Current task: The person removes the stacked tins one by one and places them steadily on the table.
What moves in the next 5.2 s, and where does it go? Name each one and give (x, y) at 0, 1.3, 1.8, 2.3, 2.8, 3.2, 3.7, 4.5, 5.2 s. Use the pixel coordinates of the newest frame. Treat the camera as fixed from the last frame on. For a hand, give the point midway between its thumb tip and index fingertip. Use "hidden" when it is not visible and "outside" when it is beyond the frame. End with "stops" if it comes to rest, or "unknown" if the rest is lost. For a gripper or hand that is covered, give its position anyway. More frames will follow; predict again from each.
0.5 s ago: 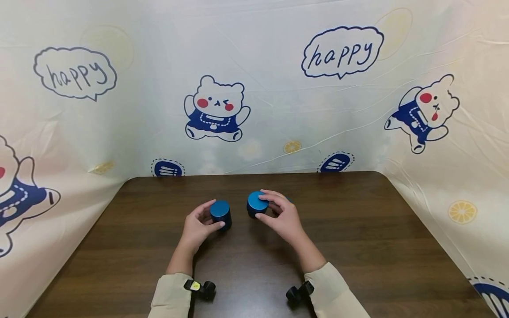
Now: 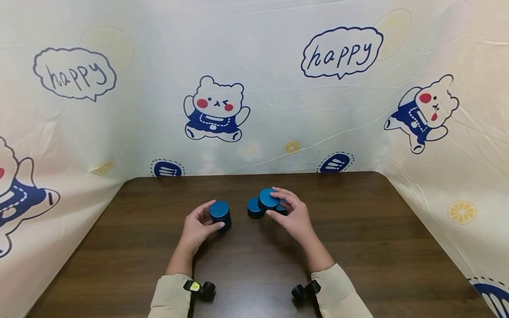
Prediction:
round blue tin: (269, 200) (284, 196) (290, 195) (298, 193) (304, 194) (307, 196) (306, 202) (307, 207) (307, 207)
right hand: (262, 203) (277, 199) (284, 197) (292, 195) (298, 195) (300, 197) (300, 203) stops

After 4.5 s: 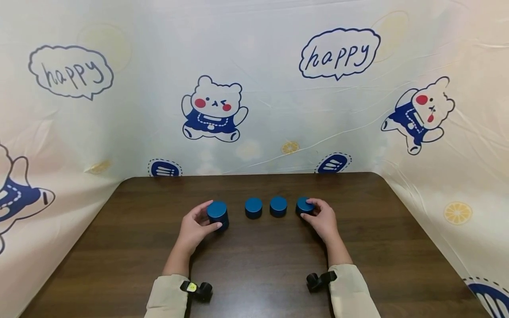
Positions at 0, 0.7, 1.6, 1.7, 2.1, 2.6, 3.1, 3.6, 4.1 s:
right hand: (298, 208) (298, 206) (299, 200) (299, 199) (295, 197) (289, 198) (277, 202) (261, 207) (244, 209)

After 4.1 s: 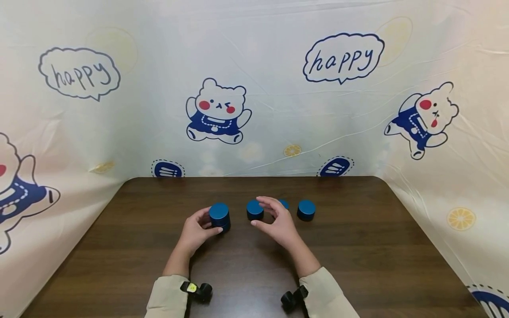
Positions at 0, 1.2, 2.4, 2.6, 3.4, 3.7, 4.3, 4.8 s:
round blue tin: (220, 214) (220, 214) (219, 214) (219, 214) (225, 215) (230, 213) (243, 211) (254, 210)
right hand: (247, 211) (224, 214) (210, 215) (211, 215) (218, 216) (222, 214) (237, 213) (248, 212)

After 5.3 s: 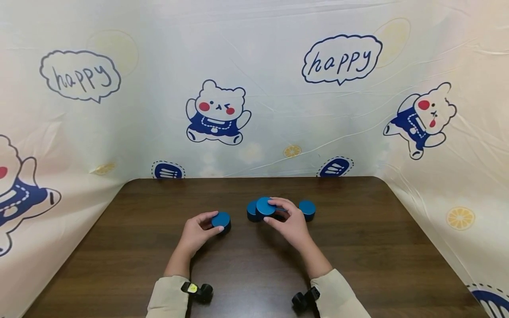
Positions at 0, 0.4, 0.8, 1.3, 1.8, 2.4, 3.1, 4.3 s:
round blue tin: (266, 208) (275, 206) (284, 205) (294, 204) (307, 202) (313, 200) (323, 199) (330, 208)
right hand: (259, 210) (268, 208) (277, 207) (289, 206) (301, 203) (308, 202) (317, 200) (324, 209)

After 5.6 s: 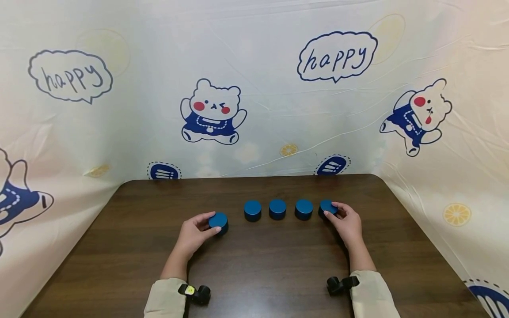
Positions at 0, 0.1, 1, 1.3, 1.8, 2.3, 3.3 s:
round blue tin: (219, 223) (219, 223) (219, 222) (222, 221) (223, 216) (225, 213) (227, 212)
left hand: (210, 220) (210, 221) (211, 220) (214, 219) (215, 214) (217, 211) (219, 210)

